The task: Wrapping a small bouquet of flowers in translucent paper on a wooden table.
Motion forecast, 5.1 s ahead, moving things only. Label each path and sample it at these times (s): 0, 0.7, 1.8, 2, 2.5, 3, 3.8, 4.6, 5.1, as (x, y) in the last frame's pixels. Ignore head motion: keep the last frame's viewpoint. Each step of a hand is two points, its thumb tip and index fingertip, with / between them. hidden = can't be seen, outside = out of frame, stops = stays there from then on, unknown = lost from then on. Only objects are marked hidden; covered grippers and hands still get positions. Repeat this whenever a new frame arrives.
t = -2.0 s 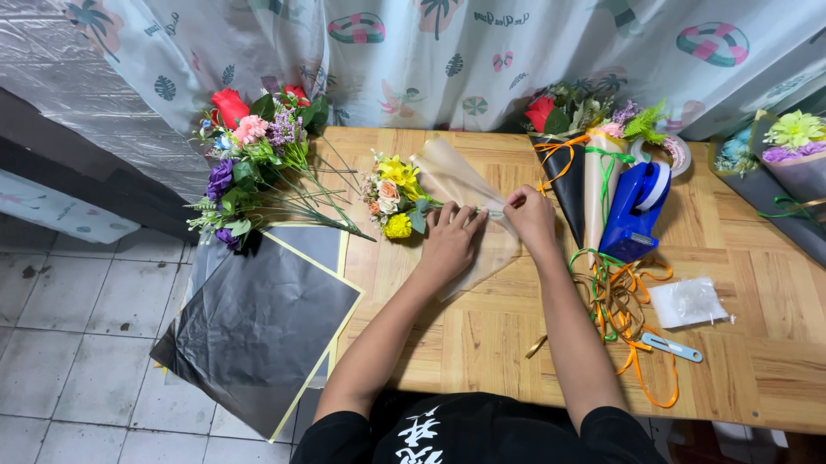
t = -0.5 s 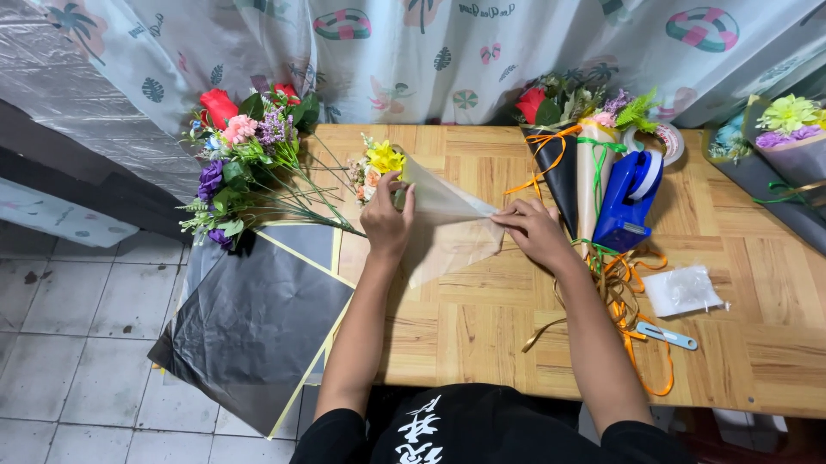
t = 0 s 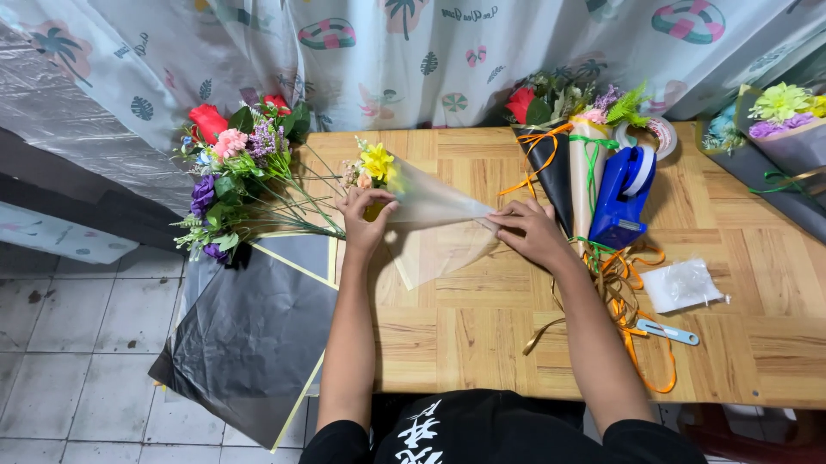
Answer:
small yellow and peach flower bouquet: (376, 174) (384, 171) (382, 173) (382, 175) (383, 180) (385, 196) (383, 199) (376, 202) (376, 203)
translucent wrapping paper: (436, 219) (436, 199) (438, 201) (436, 206) (432, 210) (428, 215) stops
left hand: (397, 202)/(391, 198) (394, 201)/(401, 201) (404, 195)/(391, 187) (403, 194)/(392, 190) (387, 191)/(391, 178) (376, 191)/(385, 173) (371, 200)/(368, 160) unknown
right hand: (497, 234)/(489, 222) (504, 205)/(496, 205) (488, 217)/(491, 207) (484, 225)/(485, 220) (486, 228)/(489, 230) stops

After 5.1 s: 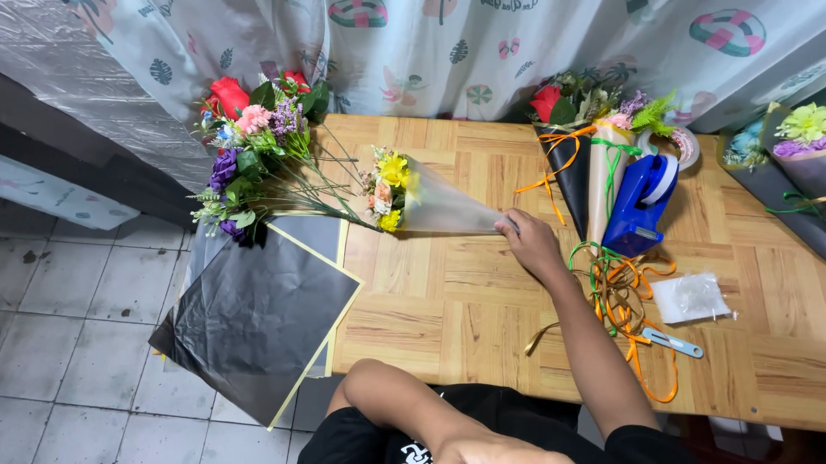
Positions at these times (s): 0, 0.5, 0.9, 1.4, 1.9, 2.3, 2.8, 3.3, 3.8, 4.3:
small yellow and peach flower bouquet: (388, 189) (390, 190) (388, 187) (391, 174) (384, 172) (386, 172) (381, 159) (393, 185) (394, 163) (401, 149)
translucent wrapping paper: (440, 208) (443, 208) (442, 205) (444, 207) (441, 204) (440, 203) (444, 206) (445, 201) (448, 190) (459, 181)
right hand: (500, 224)/(502, 225) (501, 224)/(503, 224) (499, 222)/(504, 225) (499, 221)/(503, 224) (499, 217)/(506, 226) (497, 220)/(505, 226) (496, 219)/(505, 226) (496, 218)/(505, 226) (511, 211)/(511, 220) (514, 207)/(514, 217)

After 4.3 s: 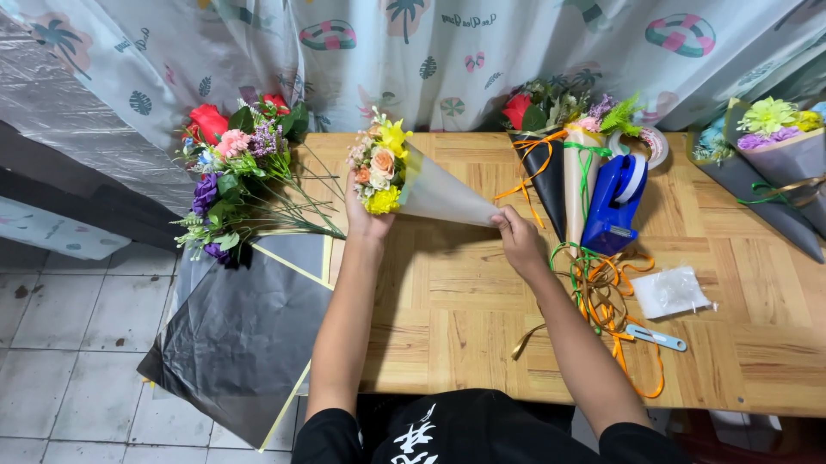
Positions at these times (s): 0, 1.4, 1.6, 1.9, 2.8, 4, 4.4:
left hand: (353, 165)/(377, 154) (380, 202)/(375, 203) (370, 201)/(366, 203) (385, 213)/(368, 202) (392, 198)/(387, 194) (402, 198)/(395, 200) (402, 197)/(394, 204)
right hand: (496, 215)/(496, 225) (489, 218)/(494, 230) (489, 219)/(494, 230) (489, 220)/(494, 231) (488, 220)/(497, 231) (488, 217)/(493, 211) (493, 214)/(497, 202)

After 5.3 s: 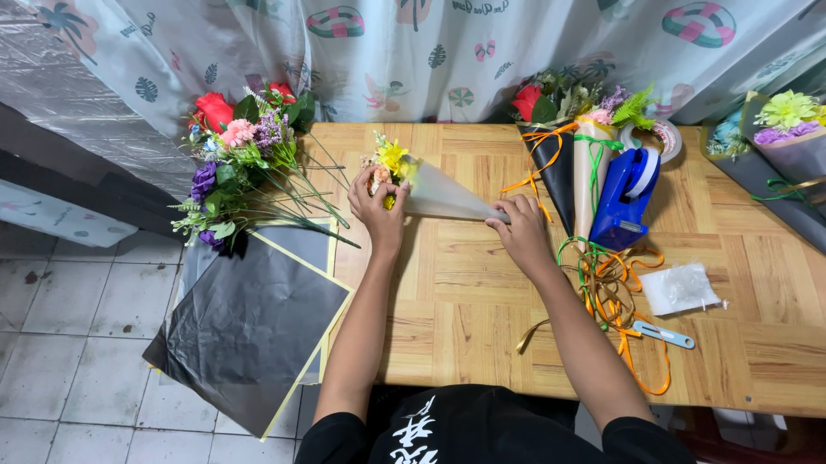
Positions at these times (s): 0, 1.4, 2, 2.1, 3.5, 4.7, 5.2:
left hand: (407, 183)/(398, 198) (406, 184)/(397, 198) (408, 185)/(398, 198) (407, 184)/(398, 198) (408, 187)/(399, 198) (416, 192)/(408, 198) (396, 188)/(386, 184)
right hand: (487, 221)/(494, 207) (500, 209)/(501, 201) (501, 209)/(505, 202) (499, 210)/(499, 204) (489, 219)/(492, 230) (491, 232)/(495, 249) (494, 226)/(493, 245)

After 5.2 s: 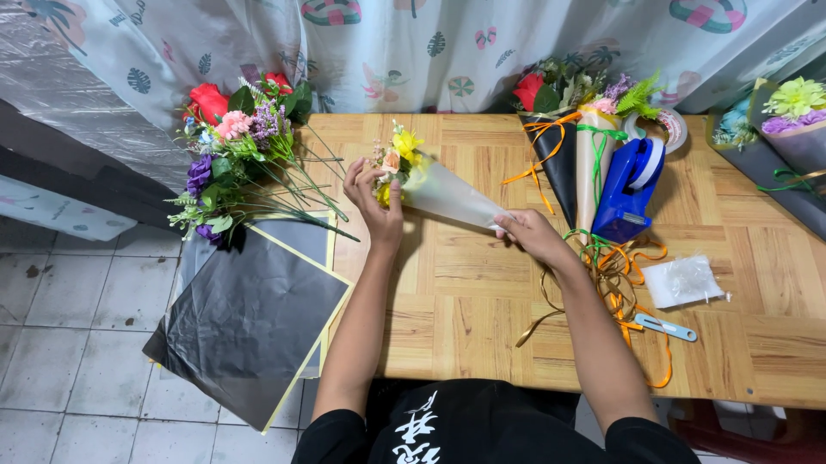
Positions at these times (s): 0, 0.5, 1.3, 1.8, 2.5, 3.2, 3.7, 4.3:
small yellow and peach flower bouquet: (401, 160) (379, 159) (360, 213) (366, 184) (390, 158) (387, 160) stops
translucent wrapping paper: (447, 197) (432, 193) (427, 221) (431, 204) (446, 191) stops
left hand: (394, 180)/(384, 176) (346, 180)/(379, 163) (339, 187)/(371, 168) (338, 184)/(371, 166) (406, 186)/(402, 181) (405, 179)/(394, 187) (399, 178)/(389, 188) (398, 177)/(388, 189)
right hand: (494, 218)/(493, 237) (478, 219)/(479, 238) (483, 233)/(482, 243) (487, 216)/(480, 221) (504, 207)/(493, 211) (505, 206)/(496, 212) (490, 206)/(499, 199) (483, 213)/(504, 197)

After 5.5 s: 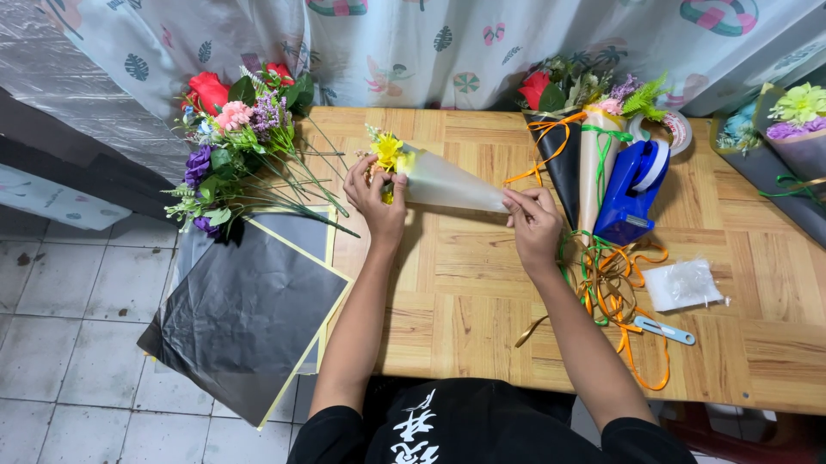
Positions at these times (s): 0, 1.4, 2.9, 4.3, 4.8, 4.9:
small yellow and peach flower bouquet: (387, 160) (391, 161) (372, 152) (378, 150) stops
translucent wrapping paper: (449, 184) (446, 193) (430, 180) (431, 165) stops
left hand: (402, 172)/(393, 185) (407, 176)/(396, 192) (337, 177)/(374, 157) (477, 214)/(477, 189) stops
right hand: (509, 196)/(506, 188) (494, 209)/(492, 215) (478, 217)/(479, 222) (504, 203)/(507, 190) (650, 189)/(649, 198) (642, 193)/(641, 208)

